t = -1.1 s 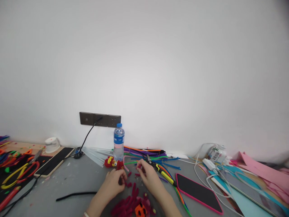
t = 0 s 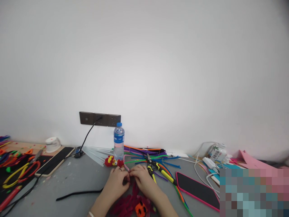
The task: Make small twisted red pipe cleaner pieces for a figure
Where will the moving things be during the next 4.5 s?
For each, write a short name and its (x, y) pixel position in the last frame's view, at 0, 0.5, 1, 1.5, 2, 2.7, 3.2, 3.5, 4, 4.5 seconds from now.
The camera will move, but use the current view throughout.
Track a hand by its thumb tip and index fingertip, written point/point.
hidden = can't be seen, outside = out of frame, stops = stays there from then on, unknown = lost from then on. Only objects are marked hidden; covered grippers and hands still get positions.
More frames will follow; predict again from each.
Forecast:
short red pipe cleaner piece: (135, 175) (135, 175) (135, 175) (135, 173) (133, 170) (134, 169) (134, 169) (133, 169) (132, 168) (131, 165)
short red pipe cleaner piece: hidden (138, 171) (140, 160) (142, 158) hidden hidden hidden hidden hidden hidden
left hand: (127, 183)/(129, 184) (126, 180)/(129, 176) (131, 179)/(134, 171) (133, 173)/(136, 176) (135, 170)/(134, 170) (134, 167)/(134, 168) (133, 166)/(133, 168) (133, 165)/(133, 169) (131, 163)/(131, 169) (129, 163)/(129, 165)
right hand: (136, 175)/(125, 179) (145, 173)/(138, 170) (145, 164)/(140, 162) (142, 160)/(142, 159) (136, 167)/(136, 169) (136, 169)/(137, 171) (136, 170)/(138, 171) (136, 171)/(138, 172) (135, 167)/(137, 171) (151, 154)/(149, 155)

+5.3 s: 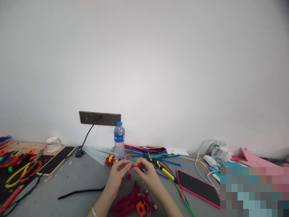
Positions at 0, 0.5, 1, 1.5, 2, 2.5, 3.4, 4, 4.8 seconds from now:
short red pipe cleaner piece: (132, 166) (132, 166) (132, 168) (132, 171) (133, 173) (137, 173) (136, 171) (139, 177) (133, 165)
left hand: (132, 164)/(132, 165) (132, 163)/(131, 165) (132, 165)/(132, 166) (132, 166)/(132, 172) (134, 167)/(133, 173) (138, 173)/(138, 173) (137, 167)/(134, 173) (142, 180)/(139, 186) (132, 167)/(133, 163)
right hand: (134, 167)/(135, 169) (134, 168)/(137, 171) (134, 170)/(136, 170) (133, 174)/(135, 174) (133, 175)/(136, 177) (143, 163)/(143, 163) (137, 171)/(140, 171) (137, 172)/(140, 172) (135, 163)/(139, 166)

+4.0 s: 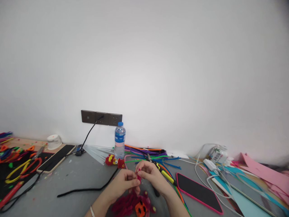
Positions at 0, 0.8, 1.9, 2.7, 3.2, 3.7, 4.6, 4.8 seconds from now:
short red pipe cleaner piece: (139, 178) (133, 166) (132, 165) (129, 162) (130, 162) (130, 162) (131, 169) (133, 177)
left hand: (142, 180)/(139, 187) (132, 168)/(133, 163) (132, 166)/(132, 163) (130, 162)/(131, 161) (131, 162)/(133, 162) (132, 164)/(133, 165) (133, 170)/(133, 176) (136, 184)/(135, 187)
right hand: (137, 173)/(140, 173) (135, 163)/(138, 166) (136, 163)/(136, 169) (131, 166)/(133, 170) (132, 167)/(134, 174) (133, 167)/(134, 172) (134, 171)/(135, 175) (133, 181)/(135, 185)

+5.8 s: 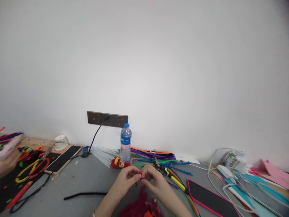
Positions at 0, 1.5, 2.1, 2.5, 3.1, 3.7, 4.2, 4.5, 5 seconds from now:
short red pipe cleaner piece: (141, 177) (139, 173) (140, 175) (141, 176) (140, 176) (139, 172) (126, 183) stops
short red pipe cleaner piece: hidden hidden hidden hidden hidden hidden (149, 173) (145, 181) (146, 180)
left hand: (143, 175)/(142, 177) (139, 169)/(134, 169) (143, 173)/(136, 173) (143, 175)/(138, 176) (138, 176)/(140, 175) (137, 171)/(138, 171) (129, 165)/(131, 168) (131, 167)/(133, 172) (130, 167)/(132, 172)
right hand: (143, 179)/(144, 181) (142, 173)/(142, 173) (141, 175)/(142, 177) (142, 178)/(144, 180) (142, 178)/(144, 182) (142, 173)/(144, 180) (150, 172)/(147, 174) (148, 180)/(144, 183) (148, 183)/(144, 185)

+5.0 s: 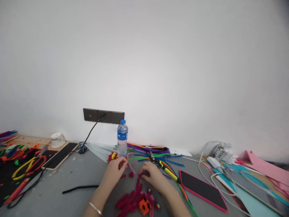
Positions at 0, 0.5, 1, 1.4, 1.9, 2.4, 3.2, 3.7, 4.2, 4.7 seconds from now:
short red pipe cleaner piece: (123, 177) (123, 177) (123, 177) (123, 177) (123, 177) (123, 177) (123, 177) (123, 177) (128, 177) (124, 167)
pile of red pipe cleaner pieces: (130, 201) (130, 201) (130, 201) (130, 201) (130, 201) (130, 201) (134, 204) (127, 206) stops
left hand: (127, 162)/(128, 166) (127, 162)/(128, 166) (129, 179)/(136, 175) (134, 172)/(136, 169) (129, 160)/(132, 160) (116, 177)/(115, 174) outside/(141, 194) (118, 211)/(126, 206) (127, 182)/(127, 188) (126, 171)/(123, 172)
right hand: (144, 175)/(140, 177) (146, 166)/(143, 167) (143, 170)/(141, 168) (143, 167)/(142, 168) (146, 165)/(143, 168) (146, 165)/(143, 169) (147, 165)/(144, 168) (147, 165)/(144, 168) (151, 164)/(148, 161) (156, 164)/(156, 159)

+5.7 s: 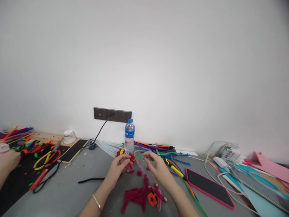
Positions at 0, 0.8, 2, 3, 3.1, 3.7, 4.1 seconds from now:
short red pipe cleaner piece: (131, 157) (132, 170) (132, 170) (133, 173) stops
left hand: (130, 159)/(131, 158) (132, 165)/(131, 169) (130, 168)/(133, 170) (128, 170)/(133, 167) (129, 169)/(133, 167) (123, 175)/(133, 167) (122, 177)/(129, 173)
right hand: (146, 158)/(142, 157) (143, 164)/(142, 162) (150, 169)/(150, 169) (153, 170)/(150, 168) stops

